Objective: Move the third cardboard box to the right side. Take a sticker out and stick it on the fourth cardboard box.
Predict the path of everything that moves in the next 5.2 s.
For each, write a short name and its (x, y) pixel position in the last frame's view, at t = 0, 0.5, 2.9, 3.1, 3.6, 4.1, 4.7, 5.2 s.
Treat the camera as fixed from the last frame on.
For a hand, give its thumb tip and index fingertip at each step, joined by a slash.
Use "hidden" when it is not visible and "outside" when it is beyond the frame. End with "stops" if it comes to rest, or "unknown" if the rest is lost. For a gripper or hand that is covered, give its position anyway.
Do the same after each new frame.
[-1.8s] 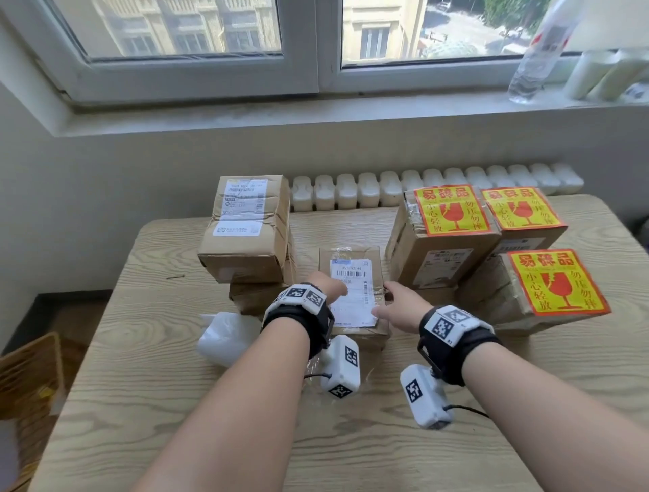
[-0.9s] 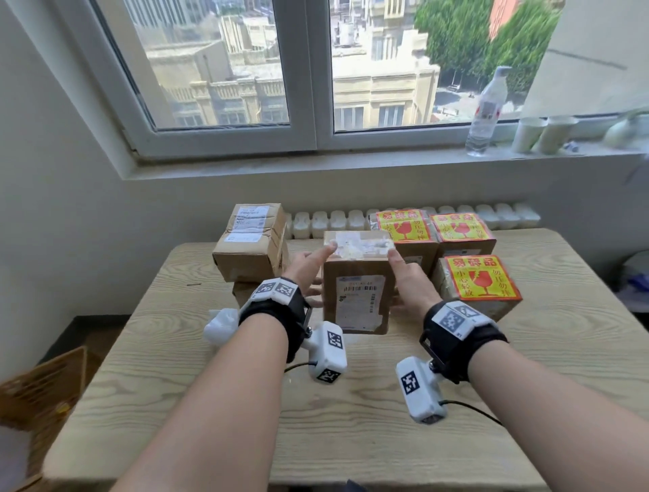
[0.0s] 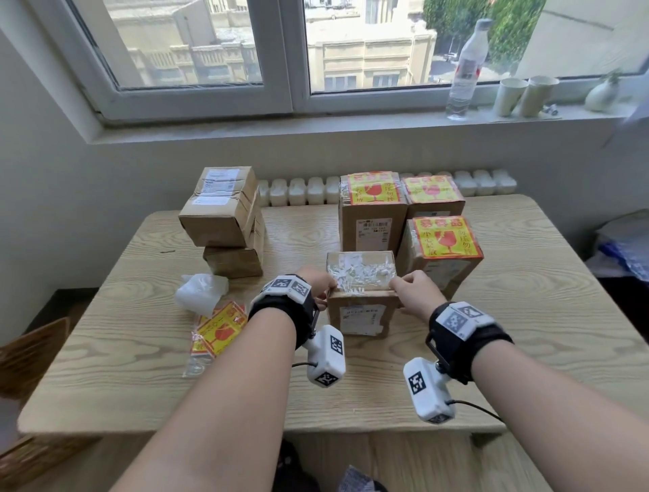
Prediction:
taped cardboard box with white shipping label: (361, 293) (355, 277) stops
yellow and red fragile sticker: hidden hidden (256, 277) (260, 248) (254, 236) (227, 266) (217, 261) (219, 235)
clear plastic bag of fragile stickers: (218, 331) hidden (242, 330) stops
left hand: (332, 286)/(332, 291) (287, 267)/(290, 271) (225, 302)/(219, 310) (222, 275)/(230, 273) (220, 261)/(225, 261) (217, 250)/(214, 253) (217, 248)/(219, 245) (218, 247)/(213, 245)
right hand: (389, 277)/(395, 283) (358, 238)/(354, 232) (263, 262)/(259, 264) (268, 227)/(266, 227) (272, 216)/(267, 217) (239, 232)/(243, 227) (219, 248)/(220, 248) (228, 245)/(222, 247)

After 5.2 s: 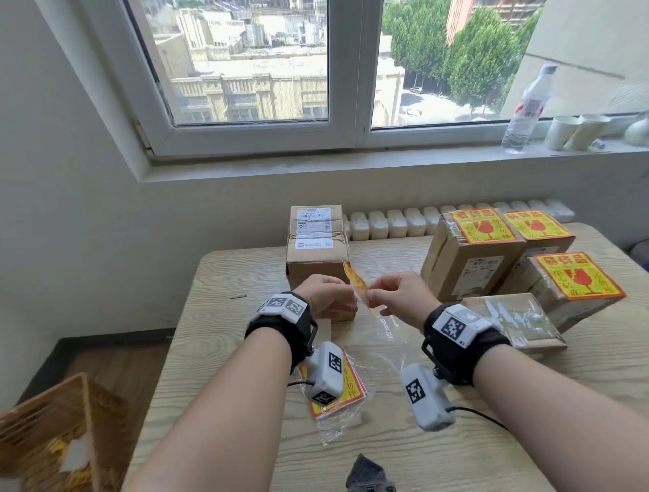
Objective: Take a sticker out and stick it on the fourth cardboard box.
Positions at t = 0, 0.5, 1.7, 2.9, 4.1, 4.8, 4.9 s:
yellow and red fragile sticker: (358, 285) (366, 301) (373, 308) (368, 311) (478, 258) (529, 272) (531, 274)
white sticker backing paper: hidden (356, 295) (306, 345) (309, 341) (284, 338) stops
left hand: (356, 298)/(355, 297) (353, 289)/(350, 284) (273, 345)/(277, 341) (282, 341)/(284, 339) (453, 250)/(450, 249) (501, 272)/(497, 273) (506, 276)/(499, 276)
right hand: (367, 296)/(365, 299) (350, 296)/(365, 294) (382, 305)/(383, 310) (378, 311)/(375, 312) (523, 264)/(521, 265) (557, 278)/(562, 275) (561, 280)/(565, 276)

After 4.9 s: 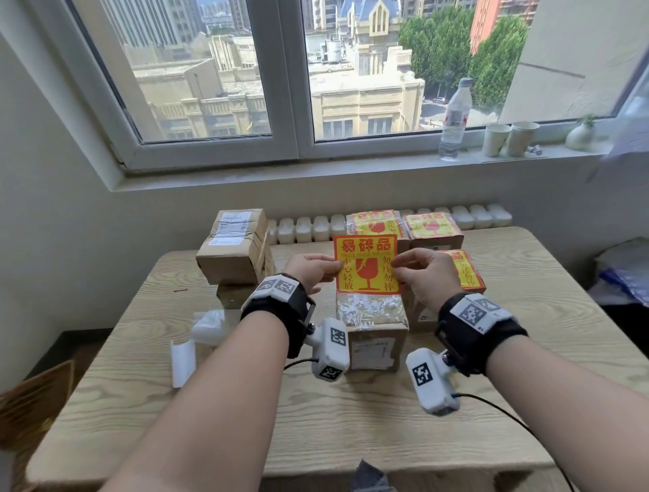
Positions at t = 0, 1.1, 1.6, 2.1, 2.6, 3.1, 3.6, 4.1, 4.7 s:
taped cardboard box with white shipping label: (373, 330) (373, 330) (373, 330) (373, 330) (373, 330) (373, 330) (370, 327) (369, 313) (377, 288)
yellow and red fragile sticker: (366, 264) (373, 303) (369, 303) (370, 304) (371, 304) (369, 306) (370, 306) (370, 293) (377, 272)
left hand: (345, 265)/(343, 266) (356, 302)/(334, 295) (354, 304)/(333, 297) (354, 305)/(337, 298) (357, 302)/(336, 292) (361, 322)/(344, 279) (359, 339)/(346, 279) (357, 329)/(334, 273) (374, 301)/(357, 264)
right hand: (392, 269)/(390, 265) (393, 308)/(394, 294) (389, 307)/(391, 290) (389, 310)/(390, 293) (383, 310)/(393, 294) (380, 307)/(390, 276) (372, 313)/(394, 275) (388, 295)/(403, 279) (395, 285)/(402, 260)

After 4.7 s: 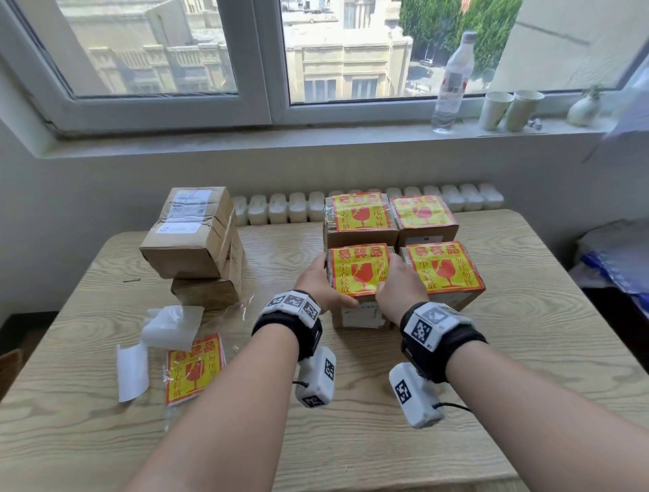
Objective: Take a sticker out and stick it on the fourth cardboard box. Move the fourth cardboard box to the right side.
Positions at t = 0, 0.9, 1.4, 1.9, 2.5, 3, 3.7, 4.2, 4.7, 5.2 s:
creased cardboard box with two white labels: (189, 231) (189, 231) (189, 231) (189, 231) (193, 230) (184, 227) (267, 303) (324, 352) (347, 358) (342, 350)
left hand: (356, 305)/(337, 258) (330, 294)/(317, 260) (211, 261)/(223, 257) (150, 216)/(149, 213) (174, 215)/(188, 237) (155, 213)/(168, 230) (217, 244)/(241, 280) (290, 328)/(290, 334) (311, 334)/(309, 335) (303, 332)/(303, 334)
right hand: (381, 286)/(389, 255) (374, 268)/(366, 261) (285, 260)/(277, 265) (224, 226)/(229, 232) (213, 225)/(208, 239) (209, 225)/(204, 236) (307, 257)/(295, 289) (350, 313)/(359, 323) (377, 321)/(383, 326) (376, 331)/(385, 319)

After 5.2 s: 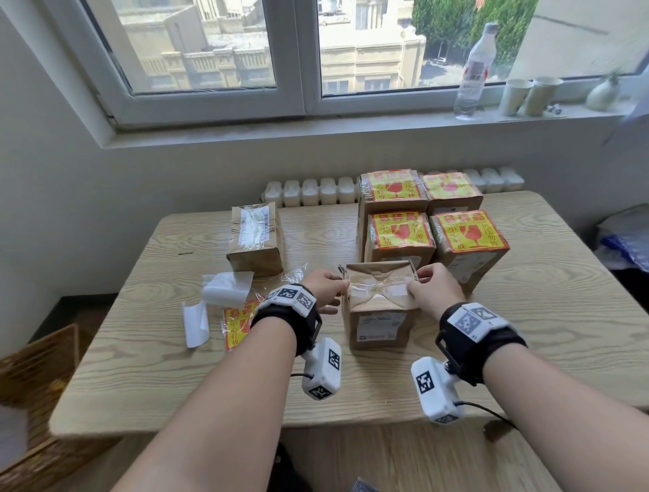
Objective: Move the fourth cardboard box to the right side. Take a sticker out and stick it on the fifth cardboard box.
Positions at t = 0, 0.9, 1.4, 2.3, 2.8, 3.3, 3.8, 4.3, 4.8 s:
yellow and red fragile sticker: hidden hidden hidden (256, 331) (264, 318) (290, 266) (293, 239) (292, 235) (277, 273)
clear plastic bag of fragile stickers: (239, 323) (239, 323) (239, 323) (240, 328) (245, 332) (247, 323) (232, 334) stops
left hand: (349, 281)/(347, 286) (222, 293)/(229, 291) (221, 314)/(226, 311) (219, 319)/(220, 310) (236, 320)/(237, 319) (244, 325)/(238, 326) (265, 267)/(266, 264) (259, 264)/(260, 257) (265, 257)/(267, 254)
right hand: (412, 280)/(419, 273) (307, 263)/(306, 256) (284, 319)/(286, 317) (264, 315)/(276, 316) (278, 303)/(278, 312) (305, 250)/(305, 257) (311, 215)/(301, 229) (313, 217)/(309, 230) (265, 254)/(266, 252)

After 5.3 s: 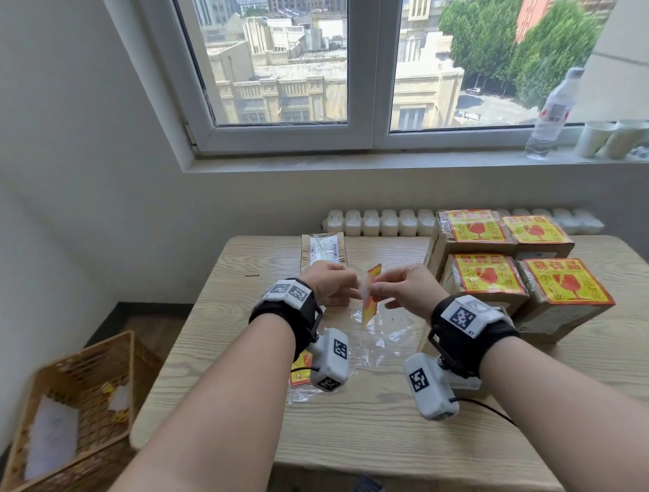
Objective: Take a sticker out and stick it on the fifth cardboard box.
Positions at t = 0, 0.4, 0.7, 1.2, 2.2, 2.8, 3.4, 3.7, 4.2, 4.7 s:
yellow and red fragile sticker: (371, 293) (377, 293) (362, 271) (324, 272) (327, 266) (349, 249) (388, 265) (394, 253) (454, 277) (484, 312)
white sticker backing paper: (364, 287) (366, 278) (349, 265) (290, 281) (285, 279) hidden hidden hidden hidden (320, 304)
left hand: (358, 286)/(359, 284) (361, 284)/(358, 282) (356, 276)/(354, 275) (267, 291)/(269, 287) (263, 290)/(266, 291) (327, 230)/(328, 250) (369, 244)/(368, 253) (374, 250)/(377, 252) (428, 275)/(426, 270) (459, 317)/(434, 296)
right hand: (368, 287)/(366, 290) (382, 277)/(377, 282) (358, 273)/(364, 279) (339, 273)/(339, 277) (333, 269)/(325, 267) (359, 252)/(352, 245) (387, 268)/(387, 267) (403, 270)/(409, 271) (486, 283)/(487, 280) (512, 315)/(512, 311)

